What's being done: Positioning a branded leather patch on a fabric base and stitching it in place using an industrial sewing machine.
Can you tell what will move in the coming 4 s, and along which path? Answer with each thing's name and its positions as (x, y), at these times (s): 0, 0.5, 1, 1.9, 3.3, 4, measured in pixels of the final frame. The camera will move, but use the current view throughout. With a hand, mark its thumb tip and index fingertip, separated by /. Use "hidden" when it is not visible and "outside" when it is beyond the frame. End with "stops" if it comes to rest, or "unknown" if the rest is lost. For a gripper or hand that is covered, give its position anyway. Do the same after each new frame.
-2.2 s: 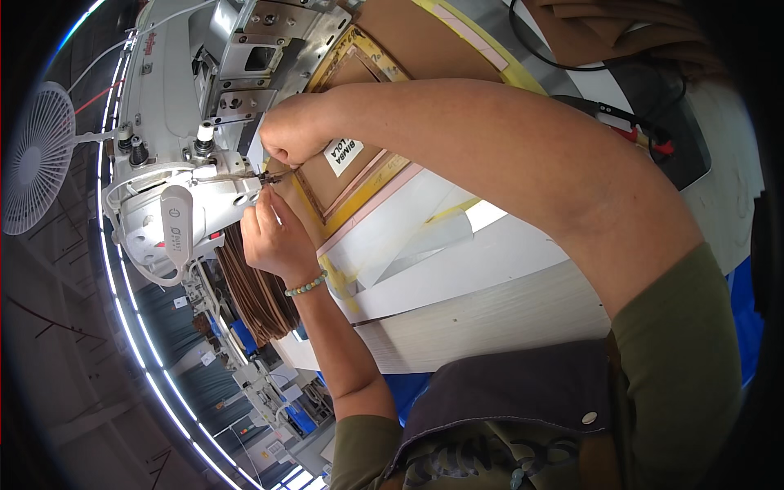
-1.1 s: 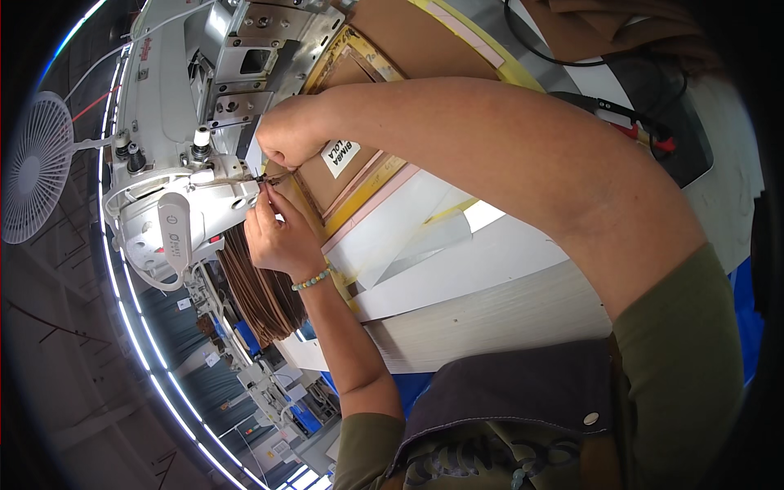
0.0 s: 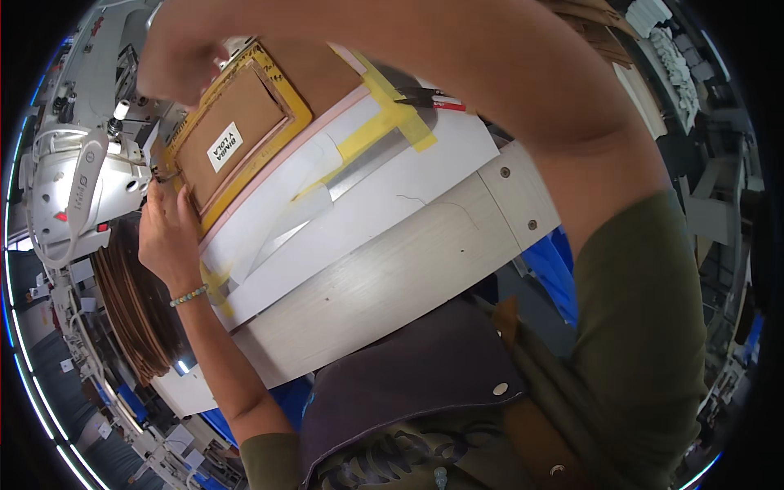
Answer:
red and black thread snips: (431, 99) (460, 76) (203, 118) (182, 143) (206, 132) (225, 155)
left hand: (180, 191)/(156, 181) (178, 209)/(155, 196) (181, 209)/(177, 197) (198, 182)/(186, 170) (181, 190)/(174, 180) (198, 183)/(193, 170)
right hand: (197, 107)/(207, 92) (465, 94)/(461, 75) (209, 137)/(216, 125) (190, 144)/(185, 140) (204, 149)/(211, 134) (223, 171)/(228, 156)

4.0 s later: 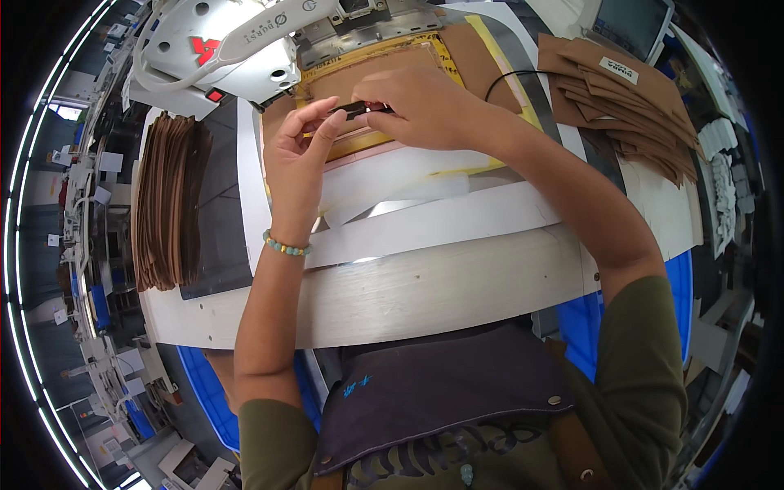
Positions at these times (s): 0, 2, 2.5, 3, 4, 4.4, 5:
red and black thread snips: (360, 109) (412, 85) (331, 77) (356, 90) (359, 95) (368, 86) (329, 70)
left hand: (339, 116)/(334, 104) (283, 193)/(288, 207) (319, 174)/(315, 175) (309, 143)/(313, 122) (324, 144)/(336, 119) (314, 116)/(312, 113) (282, 102)/(280, 100)
right hand: (367, 119)/(374, 110) (396, 114)/(404, 106) (320, 90)/(326, 89) (342, 121)/(350, 122) (342, 122)/(348, 128) (352, 106)/(356, 107) (327, 82)/(326, 77)

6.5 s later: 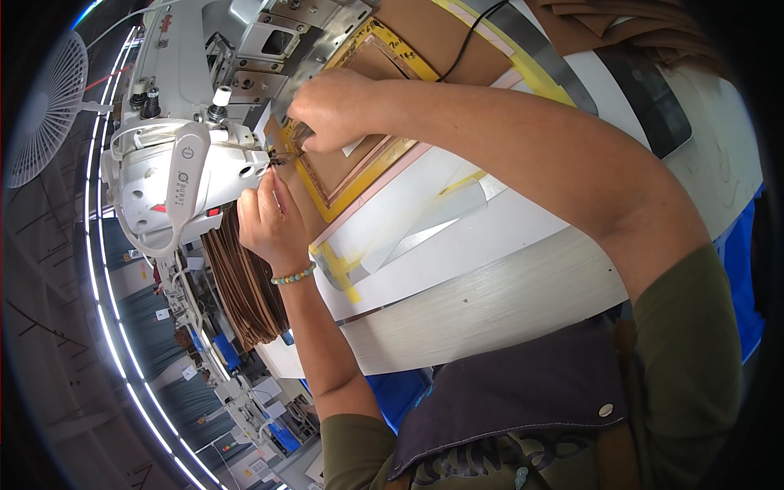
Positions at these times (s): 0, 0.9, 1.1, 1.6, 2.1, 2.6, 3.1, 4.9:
red and black thread snips: (303, 131) (290, 139) (286, 147) (285, 152) stops
right hand: (319, 140)/(320, 124) (304, 143)/(294, 136) (300, 146)/(291, 139) (306, 140)/(298, 139) (301, 141)/(298, 141) (297, 145)/(297, 143) (306, 139)/(296, 138) (299, 144)/(296, 142)

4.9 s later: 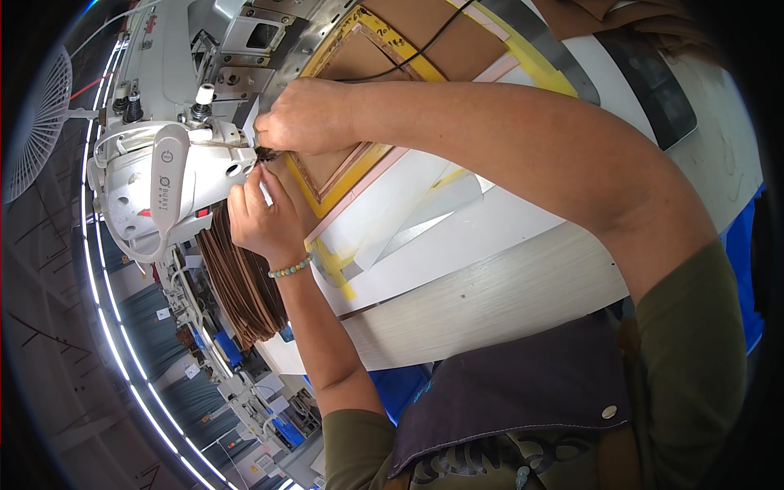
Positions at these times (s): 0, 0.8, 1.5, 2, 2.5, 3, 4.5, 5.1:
red and black thread snips: (270, 151) (270, 151) hidden hidden (268, 143) (273, 138) (278, 127) (277, 135)
right hand: (288, 138)/(285, 137) (288, 137)/(285, 135) (282, 142)/(281, 139) (286, 141)/(284, 138) (292, 127)/(279, 127) (290, 136)/(278, 129) (294, 126)/(284, 117) (297, 134)/(289, 125)

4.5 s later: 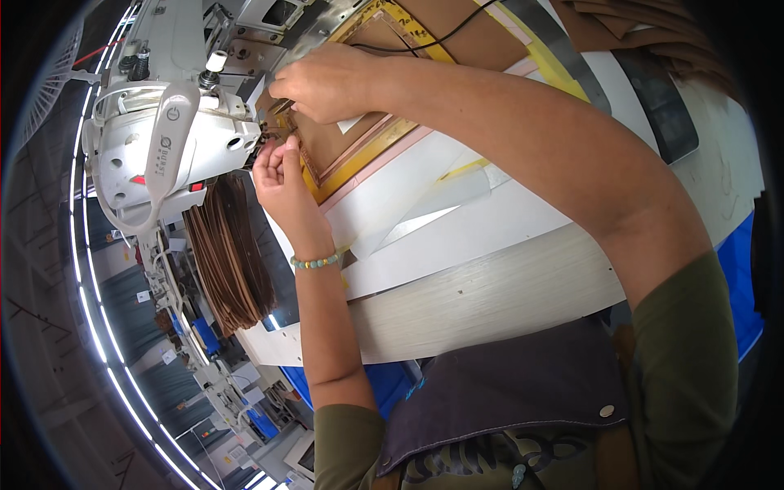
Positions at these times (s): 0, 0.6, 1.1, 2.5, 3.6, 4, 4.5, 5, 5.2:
red and black thread snips: (283, 107) (281, 115) (272, 125) (269, 127) (272, 121) (269, 122) (265, 125) (276, 121) (274, 119)
left hand: (292, 143)/(286, 136) (277, 129)/(288, 125) (270, 134)/(280, 128) (269, 141)/(277, 129) (268, 152)/(271, 146) (272, 156)/(277, 146) (286, 152)/(288, 145) (298, 147)/(302, 145) (295, 149)/(299, 147)
right hand: (299, 108)/(290, 98) (302, 116)/(294, 106) (293, 119)/(285, 115) (291, 117)/(286, 115) (296, 107)/(283, 109) stops

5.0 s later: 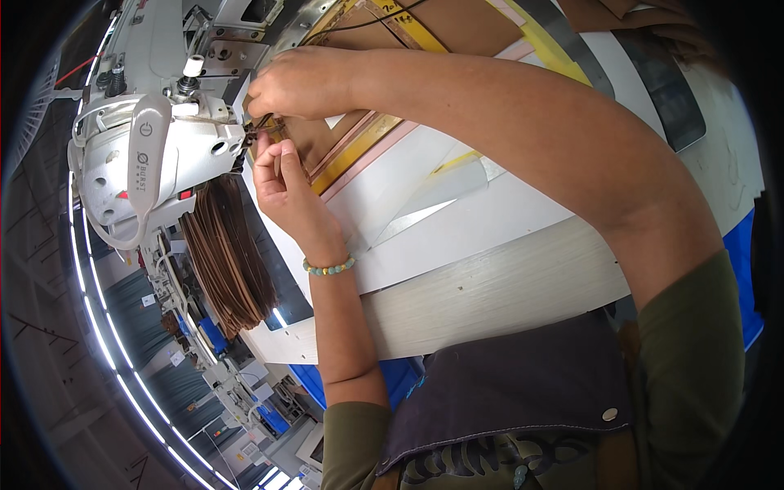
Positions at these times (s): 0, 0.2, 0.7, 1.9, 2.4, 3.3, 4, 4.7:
red and black thread snips: (262, 120) (260, 118) (267, 113) (272, 114) (270, 77) (270, 102) (290, 80) (330, 110)
left hand: (286, 145)/(289, 143) (283, 147)/(286, 145) (286, 147)/(288, 143) (294, 144)/(297, 137) (295, 139)/(300, 133) (283, 141)/(284, 135) (291, 138)/(283, 129) (309, 149)/(302, 144)
right hand: (279, 110)/(267, 111) (276, 110)/(264, 110) (279, 112)/(275, 108) (285, 112)/(282, 112) (265, 101)/(269, 97) (268, 133)/(273, 111) (292, 94)/(300, 83) (333, 130)/(343, 118)

